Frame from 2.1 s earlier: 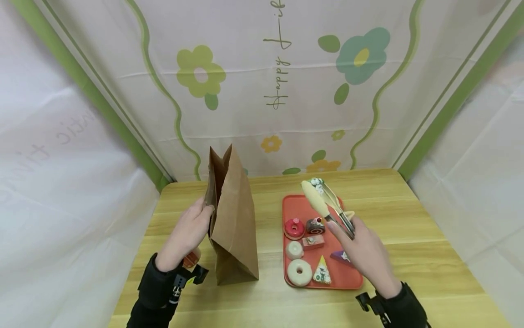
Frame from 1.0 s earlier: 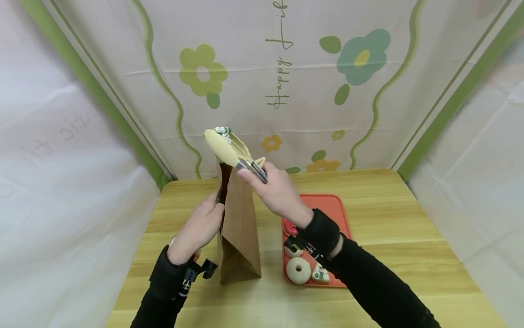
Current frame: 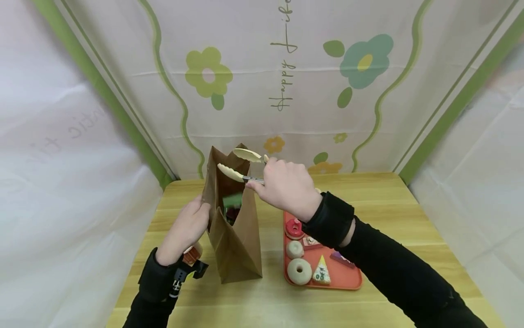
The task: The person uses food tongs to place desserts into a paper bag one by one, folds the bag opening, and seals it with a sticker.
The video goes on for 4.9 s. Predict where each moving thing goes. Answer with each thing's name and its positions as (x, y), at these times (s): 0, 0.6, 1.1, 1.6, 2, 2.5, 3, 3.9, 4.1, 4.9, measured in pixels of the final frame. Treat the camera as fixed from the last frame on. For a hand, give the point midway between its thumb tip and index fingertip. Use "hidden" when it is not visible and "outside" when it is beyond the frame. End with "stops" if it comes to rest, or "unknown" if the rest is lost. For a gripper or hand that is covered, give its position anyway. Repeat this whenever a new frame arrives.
cream food tongs: (247, 169) (256, 175) (335, 216) (368, 259) (369, 265) (362, 266) stops
purple cake slice: (343, 260) (343, 260) (343, 260) (343, 260) (343, 260) (343, 260) (343, 260) (351, 257) stops
right hand: (262, 186) (272, 187) (343, 237) (382, 272) (382, 282) (374, 286) (368, 278) stops

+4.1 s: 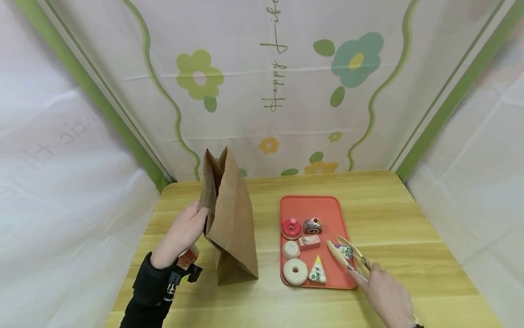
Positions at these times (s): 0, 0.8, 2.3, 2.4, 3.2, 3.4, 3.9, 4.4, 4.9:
cream food tongs: (353, 261) (353, 264) (335, 214) (334, 213) (254, 163) (220, 161) (230, 175) (231, 172) (299, 178)
purple cake slice: (345, 252) (344, 253) (329, 207) (328, 206) (243, 159) (209, 156) (219, 171) hidden hidden
right hand: (363, 280) (364, 280) (344, 235) (342, 232) (265, 183) (233, 182) (242, 191) (244, 181) (309, 203)

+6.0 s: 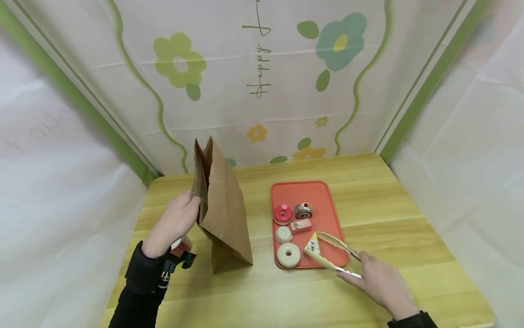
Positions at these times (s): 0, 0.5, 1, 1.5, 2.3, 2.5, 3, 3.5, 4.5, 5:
cream food tongs: (338, 256) (331, 254) (329, 249) (333, 250) (337, 230) (333, 221) (311, 197) (263, 173) (232, 165) (228, 156)
yellow cake slice: (313, 246) (307, 240) (305, 233) (310, 233) (315, 209) (312, 200) (286, 175) (230, 152) (202, 152) (199, 157)
left hand: (198, 196) (196, 197) (196, 196) (195, 196) (191, 191) (191, 196) (196, 196) (193, 204) (186, 204) (180, 205)
right hand: (350, 270) (344, 270) (339, 262) (346, 269) (352, 253) (348, 245) (323, 217) (280, 195) (247, 178) (245, 169)

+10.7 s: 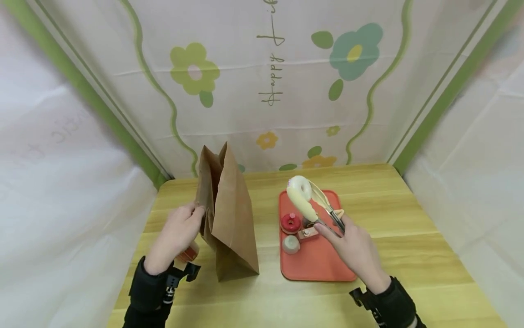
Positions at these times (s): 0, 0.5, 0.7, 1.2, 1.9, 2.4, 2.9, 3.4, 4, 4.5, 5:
cream food tongs: (318, 209) (286, 181) (257, 172) (234, 170) (244, 168) (249, 167) (298, 191) (313, 217) (326, 225) (322, 223) (319, 225)
white ring donut: (299, 189) (263, 161) (232, 153) (210, 159) (228, 173) hidden hidden hidden hidden hidden hidden
left hand: (198, 215) (208, 201) (211, 199) (209, 198) (207, 202) stops
right hand: (329, 233) (298, 208) (272, 197) (246, 185) (258, 184) (264, 180) (308, 208) (324, 226) (343, 232) (340, 231) (336, 233)

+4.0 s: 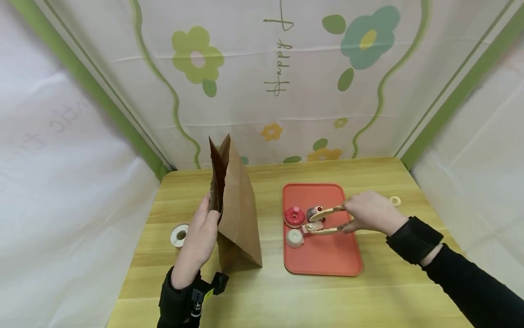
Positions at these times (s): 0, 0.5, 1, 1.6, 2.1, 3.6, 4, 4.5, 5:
cream food tongs: (332, 221) (327, 220) (325, 222) (325, 225) (330, 226) (314, 182) (291, 174) (249, 157) (244, 158)
pink rectangular cake: (312, 228) (312, 228) (312, 228) (315, 231) (314, 229) (286, 167) (266, 153) (224, 139) (217, 143)
right hand: (349, 229) (347, 228) (342, 230) (342, 234) (344, 236) (333, 202) (303, 199) (263, 178) (257, 174)

